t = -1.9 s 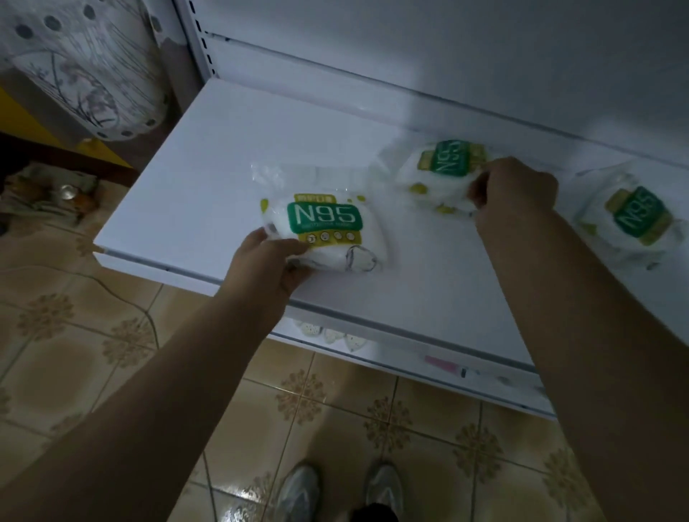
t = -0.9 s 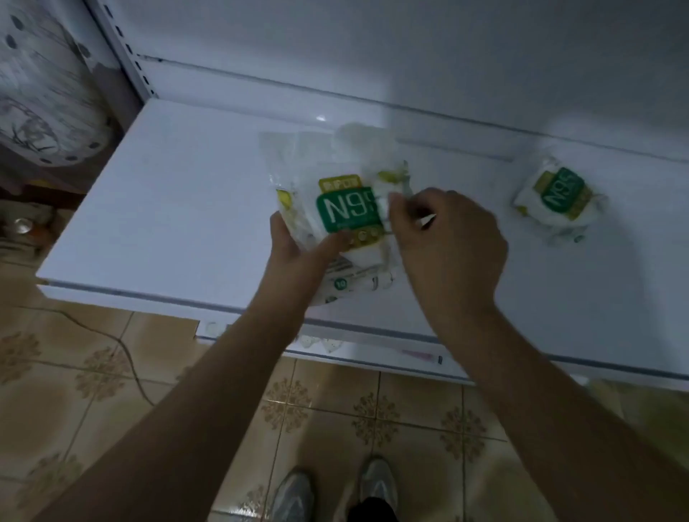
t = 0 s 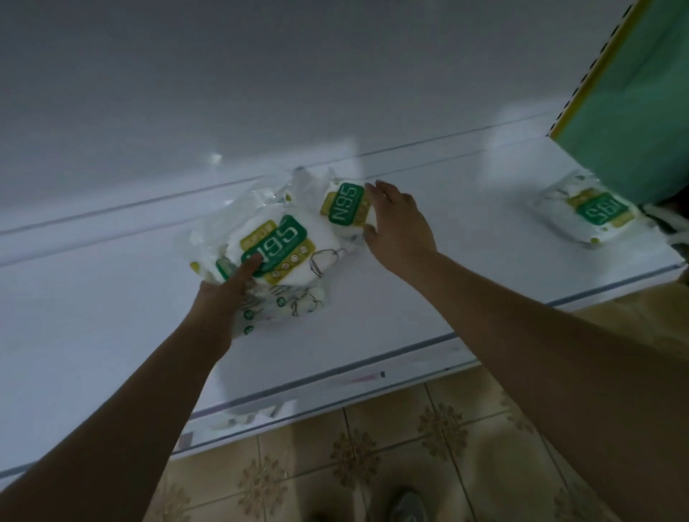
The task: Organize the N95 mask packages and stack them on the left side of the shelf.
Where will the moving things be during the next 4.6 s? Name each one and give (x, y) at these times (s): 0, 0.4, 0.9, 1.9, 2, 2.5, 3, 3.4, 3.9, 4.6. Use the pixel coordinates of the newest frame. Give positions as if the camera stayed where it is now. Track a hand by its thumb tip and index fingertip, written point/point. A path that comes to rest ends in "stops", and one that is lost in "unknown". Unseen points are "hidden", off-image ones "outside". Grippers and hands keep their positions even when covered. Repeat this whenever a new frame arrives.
bunch of N95 mask packages: (269, 280) (281, 282) (283, 291) (555, 235) (547, 230) (588, 215) outside hidden hidden hidden
N95 mask package: (276, 245) (293, 249) (296, 253) hidden hidden hidden hidden hidden hidden hidden
N95 mask package: (347, 205) (354, 207) (360, 196) (570, 213) (562, 215) (567, 202) outside outside hidden hidden
N95 mask package: (592, 211) (592, 211) (592, 211) (605, 201) (595, 203) (578, 199) outside hidden hidden hidden
left hand: (261, 254)/(256, 259) (277, 261)/(274, 268) (277, 266)/(273, 264) (554, 198)/(481, 228) (540, 188)/(462, 224) (598, 181)/(497, 209) outside/(599, 198) unknown
right hand: (368, 224)/(371, 186) (391, 235)/(398, 227) (380, 210)/(387, 220) (598, 222)/(619, 176) (589, 227)/(608, 184) (586, 211)/(598, 199) outside unknown

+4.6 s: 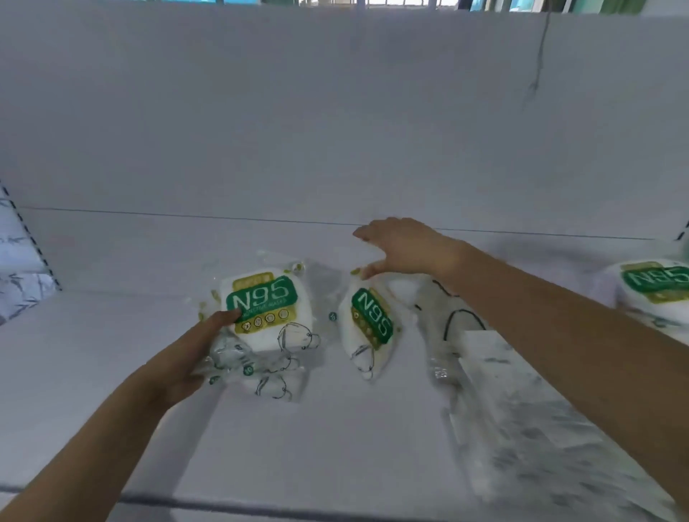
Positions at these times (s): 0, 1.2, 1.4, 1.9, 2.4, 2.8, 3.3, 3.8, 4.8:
bunch of N95 mask packages: (258, 344) (374, 331) (396, 342) stops
N95 mask package: (265, 303) (365, 300) (387, 305) (377, 312) (288, 308) (292, 338) (301, 339) hidden hidden
N95 mask package: (369, 321) (365, 262) (390, 262) (378, 267) (293, 265) (296, 305) (305, 302) (268, 291) (30, 276)
left hand: (252, 312)/(260, 314) (327, 269)/(366, 303) (353, 264)/(359, 300) (346, 256)/(360, 269) (275, 264)/(262, 258) (266, 290)/(251, 290) (296, 282)/(280, 300) (260, 302)/(238, 282) (12, 281)/(15, 267)
right hand: (357, 273)/(356, 235) (367, 253)/(397, 278) (383, 253)/(430, 270) (388, 259)/(411, 270) (333, 254)/(347, 265) (319, 291)/(334, 278) (317, 327)/(334, 295) (337, 274)/(364, 255) (28, 274)/(59, 255)

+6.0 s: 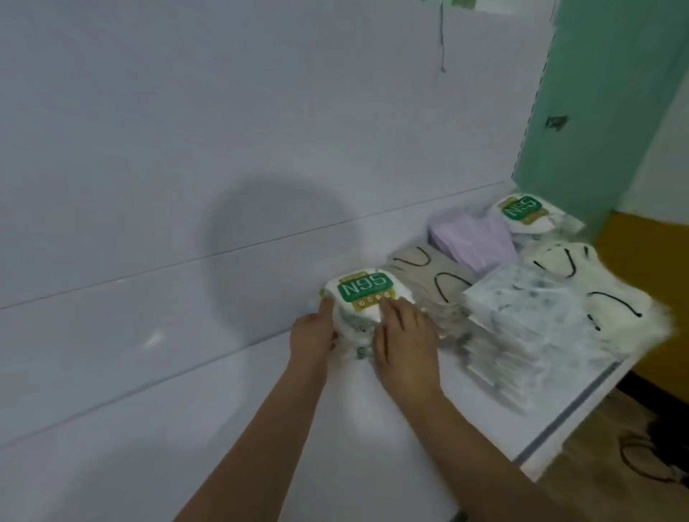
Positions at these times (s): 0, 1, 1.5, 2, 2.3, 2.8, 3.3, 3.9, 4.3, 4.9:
bunch of N95 mask packages: (364, 342) (364, 342) (364, 342) (364, 342) (364, 342) (364, 342) (375, 328) (261, 343) outside outside
N95 mask package: (366, 296) (291, 337) outside outside outside stops
left hand: (328, 294)/(342, 318) (282, 345)/(272, 319) outside outside unknown
right hand: (383, 324)/(384, 305) (295, 349)/(315, 306) outside outside outside (329, 449)/(382, 412) (404, 354)/(413, 326) (294, 370)/(302, 349) outside outside

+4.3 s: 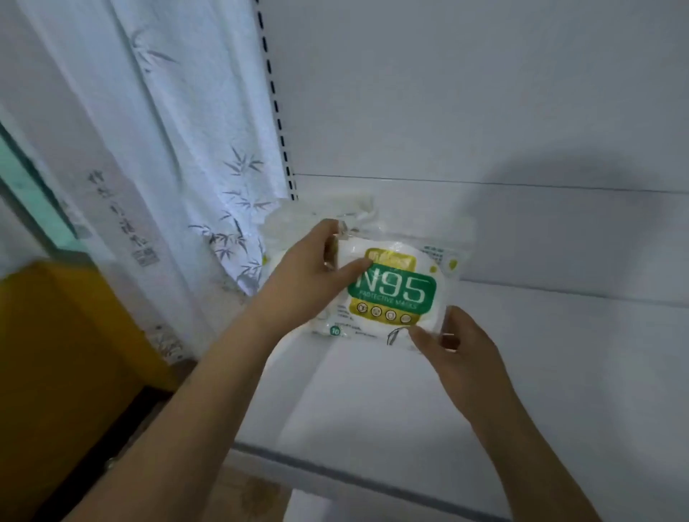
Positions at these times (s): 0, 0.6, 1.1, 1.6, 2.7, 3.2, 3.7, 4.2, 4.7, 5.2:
bunch of N95 mask packages: (393, 288) (281, 313) stops
left hand: (366, 259)/(354, 246) (269, 238)/(240, 207) outside outside outside outside outside outside outside outside
right hand: (413, 330)/(421, 321) (320, 297)/(368, 278) outside unknown

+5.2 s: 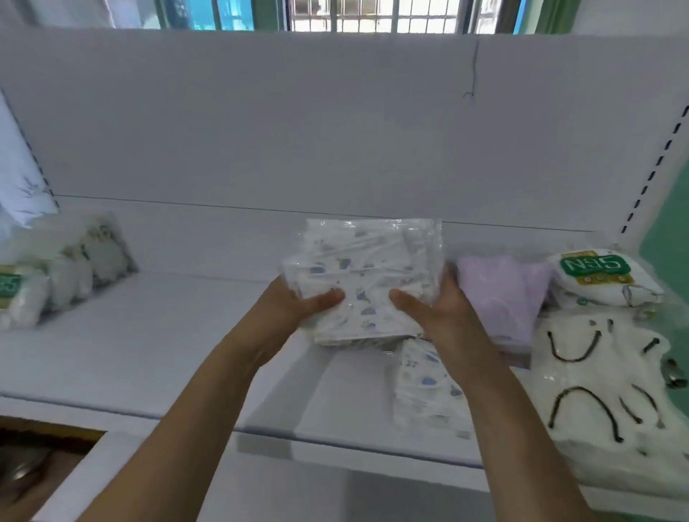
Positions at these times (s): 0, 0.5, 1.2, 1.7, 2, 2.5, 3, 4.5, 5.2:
stack of white patterned masks: (366, 282) (256, 345) (251, 345) (136, 277) (140, 256) (147, 275) (141, 287) (133, 291) (133, 291)
left hand: (340, 296)/(342, 273) (226, 369)/(214, 317) (214, 358)/(212, 324) (108, 270)/(112, 257) (129, 262)/(117, 236) (134, 261)/(108, 245) (24, 228)/(33, 216) (133, 261)/(153, 245) (375, 364)/(377, 368)
right hand: (388, 287)/(406, 264) (274, 369)/(285, 326) (264, 365)/(280, 331) (124, 285)/(151, 263) (121, 252)/(150, 249) (161, 257)/(169, 261) (160, 255)/(169, 261) (178, 243)/(195, 254) (435, 385)/(467, 383)

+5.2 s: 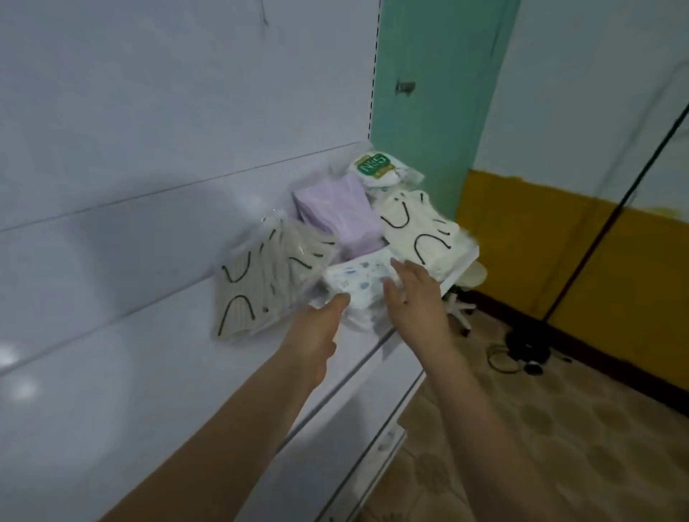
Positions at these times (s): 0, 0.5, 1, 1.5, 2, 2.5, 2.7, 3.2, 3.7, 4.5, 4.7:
stack of white patterned masks: (364, 282) (364, 277) (339, 292) (304, 318) (319, 331) (304, 319) (305, 333) (296, 325) (102, 475) outside outside
left hand: (348, 293)/(331, 302) (389, 258)/(382, 262) (348, 312)/(337, 286) (329, 342)/(291, 307) (333, 343)/(305, 316) (321, 335)/(285, 302) (325, 354)/(284, 321) (319, 350)/(271, 306) (12, 521)/outside outside outside
right hand: (385, 278)/(391, 266) (411, 271)/(402, 266) (386, 277)/(397, 223) (361, 318)/(342, 252) (365, 321)/(352, 237) (357, 319)/(341, 256) (352, 333)/(343, 284) (341, 332)/(331, 279) (126, 483)/(116, 419) outside outside

